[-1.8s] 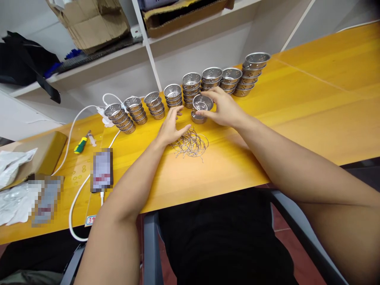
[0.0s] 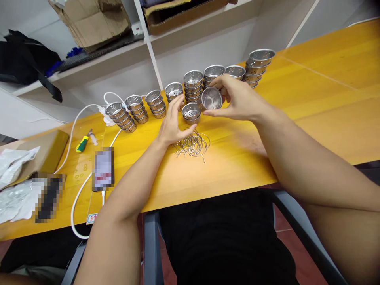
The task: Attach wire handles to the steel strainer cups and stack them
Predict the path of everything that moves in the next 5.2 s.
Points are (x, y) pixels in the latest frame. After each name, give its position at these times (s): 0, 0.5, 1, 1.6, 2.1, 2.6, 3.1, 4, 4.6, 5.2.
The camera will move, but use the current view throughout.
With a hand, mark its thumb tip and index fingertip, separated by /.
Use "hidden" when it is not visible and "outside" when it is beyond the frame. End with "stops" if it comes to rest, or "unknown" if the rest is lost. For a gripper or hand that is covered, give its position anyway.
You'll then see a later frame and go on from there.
perforated steel strainer cup: (191, 112) hidden hidden hidden (191, 112) (191, 116) (191, 116) (193, 117) (193, 119) (228, 105)
perforated steel strainer cup: (212, 99) (188, 112) (189, 112) (187, 112) (174, 105) (191, 106) (191, 107) (193, 108) (194, 110) (230, 96)
left hand: (195, 127)/(186, 96) (192, 125)/(187, 100) (194, 126)/(188, 101) (192, 123)/(185, 100) (181, 114)/(167, 96) (194, 122)/(185, 99) (191, 122)/(183, 100) (189, 124)/(186, 99) (191, 124)/(191, 100) (190, 127)/(190, 114)
right hand: (201, 114)/(204, 88) (185, 127)/(183, 116) (190, 125)/(191, 118) (190, 116)/(191, 109) (190, 138)/(193, 132) (186, 117)/(189, 95) (189, 118)/(189, 98) (188, 116)/(188, 98) (185, 117)/(185, 103) unknown

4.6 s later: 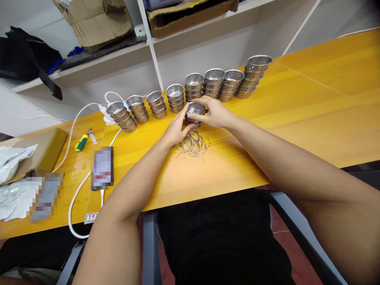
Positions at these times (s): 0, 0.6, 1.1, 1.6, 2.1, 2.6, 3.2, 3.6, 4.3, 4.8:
perforated steel strainer cup: (194, 120) (228, 107) (267, 93) stops
perforated steel strainer cup: (196, 111) (232, 98) (276, 82) stops
pile of curved wire handles: (194, 143) (194, 143) (194, 143) (194, 143) (189, 144) (188, 147) (188, 149) (188, 154) stops
left hand: (192, 125)/(192, 102) (190, 128)/(191, 115) (189, 127)/(190, 118) (188, 127)/(188, 128) (188, 115)/(183, 128) (193, 115)/(185, 132) (187, 112)/(183, 129) (191, 115)/(182, 134) (139, 81)/(123, 75) unknown

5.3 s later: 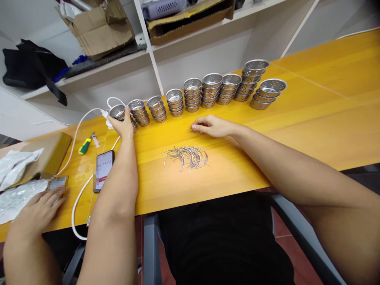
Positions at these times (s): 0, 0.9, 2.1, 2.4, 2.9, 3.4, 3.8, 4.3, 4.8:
perforated steel strainer cup: (118, 112) (107, 107) (178, 121) (178, 119) (181, 119) (182, 119) (185, 121) (190, 124) (190, 125)
curved wire handle: hidden hidden (185, 146) (189, 127) (196, 115) (196, 112) (199, 109) (192, 120) (192, 121)
left hand: (135, 110)/(125, 105) (128, 112)/(115, 100) (191, 127)/(177, 112) (190, 126)/(176, 111) (191, 127)/(179, 111) (192, 127)/(179, 111) (194, 130)/(182, 113) (199, 135)/(188, 116) (201, 137)/(189, 117)
right hand: (189, 130)/(194, 132) (189, 131)/(192, 133) (189, 147)/(190, 148) (187, 131)/(193, 126) (191, 112)/(199, 113) (197, 112)/(199, 111) (195, 111)/(200, 111) (192, 120)/(193, 120) (188, 118)/(193, 118)

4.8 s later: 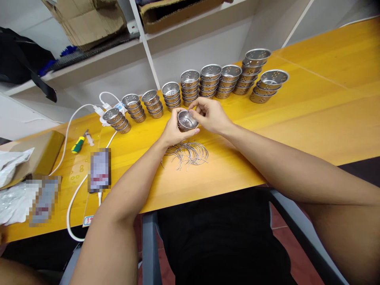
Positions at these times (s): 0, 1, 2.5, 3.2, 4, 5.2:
left hand: (199, 133)/(186, 112) (197, 129)/(186, 112) (191, 125)/(179, 106) (187, 126)/(179, 106) (121, 117)/(104, 109) (123, 110)/(109, 107)
right hand: (184, 113)/(190, 113) (185, 125)/(192, 121) (186, 123)/(179, 121) (188, 126)/(193, 122) stops

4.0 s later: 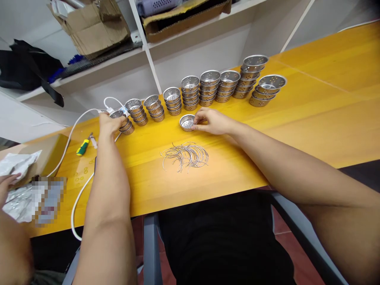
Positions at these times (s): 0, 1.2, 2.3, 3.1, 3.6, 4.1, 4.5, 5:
perforated steel strainer cup: (117, 116) (117, 116) (174, 117) (175, 118) (176, 117) (186, 120) stops
curved wire handle: hidden hidden (184, 150) (192, 109) (193, 108) (190, 116) stops
left hand: (124, 121)/(108, 114) (127, 114)/(113, 112) (183, 123)/(172, 109) (187, 124)/(170, 109) (191, 126)/(173, 107) (199, 135)/(184, 109) (200, 134)/(186, 109) (199, 134)/(187, 109)
right hand: (189, 129)/(196, 125) (188, 131)/(195, 126) (184, 151)/(187, 152) (190, 110)/(194, 108) (190, 112)/(197, 110) (188, 114)/(192, 113) stops

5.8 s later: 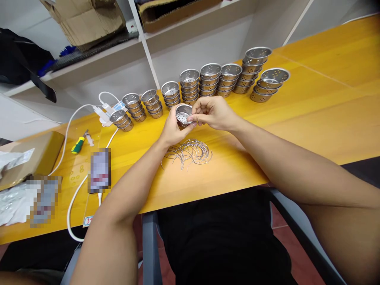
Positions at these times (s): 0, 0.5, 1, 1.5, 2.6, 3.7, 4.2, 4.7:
perforated steel strainer cup: (185, 116) (183, 115) (181, 113) (180, 112) (193, 107) (188, 115) stops
perforated steel strainer cup: (118, 116) (118, 116) (118, 116) (118, 116) (118, 116) (118, 116) (122, 114) (136, 112)
left hand: (196, 126)/(185, 105) (195, 125)/(183, 104) (191, 122)/(179, 102) (190, 122)/(178, 102) (192, 128)/(180, 104) (142, 91)/(124, 80) (136, 109)/(122, 108) unknown
right hand: (185, 125)/(193, 116) (182, 121)/(189, 116) (186, 115)/(188, 110) (187, 116)/(183, 113) (188, 118)/(190, 100) (186, 125)/(185, 101) (186, 131)/(184, 100) (185, 130)/(184, 99)

